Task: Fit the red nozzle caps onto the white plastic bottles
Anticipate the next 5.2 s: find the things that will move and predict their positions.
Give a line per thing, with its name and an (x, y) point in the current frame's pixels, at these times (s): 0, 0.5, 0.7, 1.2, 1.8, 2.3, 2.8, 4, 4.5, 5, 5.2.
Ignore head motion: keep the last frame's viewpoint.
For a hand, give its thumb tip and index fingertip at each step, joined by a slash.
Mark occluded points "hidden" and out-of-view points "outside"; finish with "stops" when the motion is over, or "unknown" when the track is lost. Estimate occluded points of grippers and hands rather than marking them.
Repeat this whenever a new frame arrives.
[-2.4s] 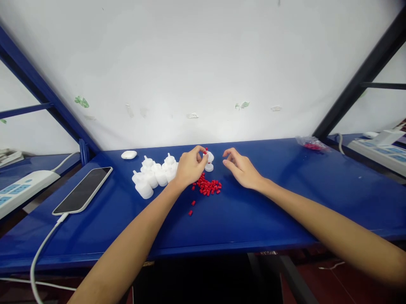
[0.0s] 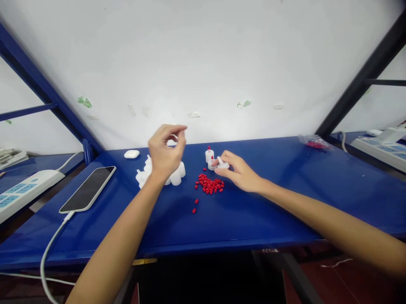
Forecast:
white plastic nozzle bottle: (223, 165) (184, 153) (180, 156) (179, 166) (183, 164) (220, 161) (232, 159) (236, 168) (235, 169) (233, 166) (233, 165)
left hand: (183, 136)/(189, 133) (171, 202)/(180, 200) (176, 209)/(186, 207) (177, 211)/(186, 208) (177, 210)/(185, 207) (182, 196)/(189, 192) (213, 146)/(213, 146) (227, 167)/(232, 167) (225, 171)/(230, 156) (224, 169)/(230, 165) (211, 155)/(213, 153)
right hand: (215, 170)/(212, 168) (178, 157)/(178, 154) (177, 161)/(176, 156) (181, 168)/(176, 163) (183, 169)/(178, 160) (217, 165)/(214, 156) (231, 164)/(227, 160) (234, 176)/(227, 168) (225, 166)/(228, 173) (225, 165)/(223, 171) (230, 157)/(226, 159)

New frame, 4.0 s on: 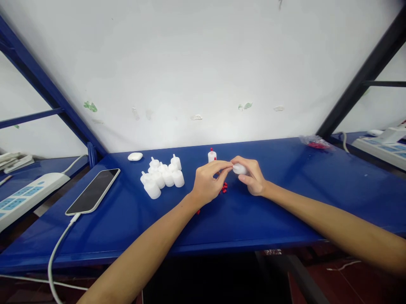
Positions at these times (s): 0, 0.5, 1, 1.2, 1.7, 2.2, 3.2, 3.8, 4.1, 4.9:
white plastic nozzle bottle: (239, 169) (238, 169) (236, 167) (236, 166) (236, 160) (234, 162) (230, 169) (232, 167) stops
small red nozzle cap: hidden hidden hidden hidden hidden hidden hidden hidden (208, 170) (229, 157)
left hand: (230, 167)/(235, 168) (228, 171)/(233, 157) (227, 170)/(233, 165) (214, 157)/(216, 154) (214, 158)/(219, 156) (214, 156)/(218, 151) (204, 155)/(213, 149) (206, 167)/(210, 169) (204, 170)/(209, 172) (232, 160)/(231, 159)
right hand: (237, 176)/(230, 169) (228, 167)/(230, 174) (227, 165)/(226, 172) (233, 158)/(229, 160) (234, 167)/(230, 159) (229, 168)/(233, 167) (228, 172)/(217, 165) (227, 171)/(223, 165) (229, 173)/(225, 170) (227, 169)/(225, 169)

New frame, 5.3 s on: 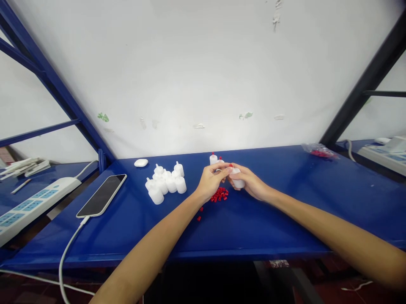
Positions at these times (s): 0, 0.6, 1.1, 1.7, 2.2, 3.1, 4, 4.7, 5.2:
left hand: (234, 169)/(233, 167) (237, 175)/(239, 173) (213, 168)/(213, 162) (224, 189)/(225, 191) (227, 177)/(230, 169) (236, 182)/(242, 173) (208, 162)/(210, 156) (213, 166)/(215, 159) (208, 173)/(203, 174)
right hand: (230, 173)/(228, 175) (232, 168)/(240, 184) (232, 168)/(234, 182) (234, 176)/(232, 174) (234, 178)/(230, 175) (228, 177)/(228, 184) (235, 178)/(230, 171) (229, 172)/(230, 178) (227, 175)/(229, 181)

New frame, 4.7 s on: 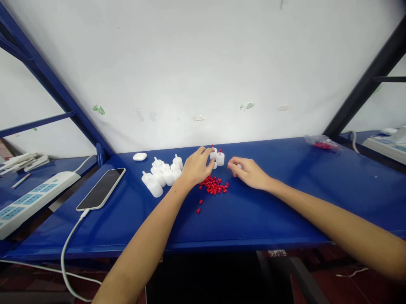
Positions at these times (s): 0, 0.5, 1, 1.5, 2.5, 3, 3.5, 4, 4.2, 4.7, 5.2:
white plastic nozzle bottle: (239, 167) (236, 170) (236, 170) (236, 170) (231, 169) (233, 167) (234, 163) (233, 166) (232, 166) (231, 168) (230, 169)
small red nozzle cap: hidden hidden hidden hidden hidden (212, 158) (221, 162) hidden hidden hidden (201, 158)
left hand: (212, 159)/(215, 152) (207, 166)/(202, 167) (208, 157)/(208, 151) (212, 160)/(218, 153) (195, 175)/(199, 173) (208, 163)/(213, 161) (219, 165)/(223, 164) (222, 165)/(228, 165) (215, 164)/(218, 164) (212, 160)/(216, 163) (201, 150)/(201, 152)

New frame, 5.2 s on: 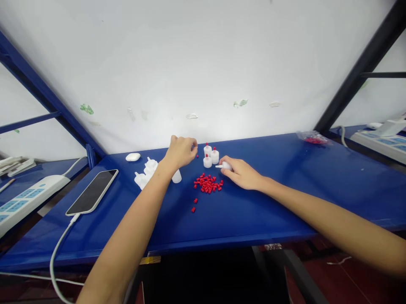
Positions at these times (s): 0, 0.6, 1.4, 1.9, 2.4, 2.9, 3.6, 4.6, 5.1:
white plastic nozzle bottle: (226, 166) (227, 162) (228, 169) (227, 168) (228, 170) (231, 170) hidden (216, 168) hidden
small red nozzle cap: (197, 156) (204, 162) (216, 171) (217, 171) (219, 171) hidden hidden hidden hidden
left hand: (196, 148)/(197, 151) (198, 156)/(197, 155) (213, 174)/(214, 174) (215, 175)/(214, 174) (217, 176)/(217, 174) (222, 178)/(221, 176) (205, 154)/(204, 157) (158, 139)/(159, 152) (146, 152)/(146, 167)
right hand: (223, 169)/(221, 168) (225, 165)/(222, 164) (227, 173)/(217, 169) (227, 172)/(221, 170) (225, 174)/(222, 175) (222, 175)/(225, 178) (225, 162)/(222, 162) (216, 162)/(214, 173) (173, 166)/(172, 165)

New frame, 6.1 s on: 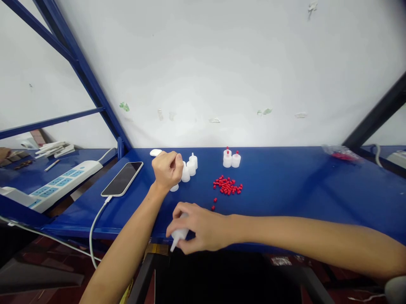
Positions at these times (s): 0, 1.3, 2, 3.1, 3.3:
white plastic nozzle bottle: (180, 234) (246, 176) (252, 184) (251, 170) (254, 170)
left hand: (180, 156)/(174, 171) (235, 162)/(238, 169) (248, 177)/(252, 177) (222, 171)/(220, 175) (223, 175)/(220, 179)
right hand: (177, 248)/(168, 240) (240, 176)/(236, 177) (245, 172)/(246, 186) (248, 172)/(248, 175) (249, 172)/(250, 176)

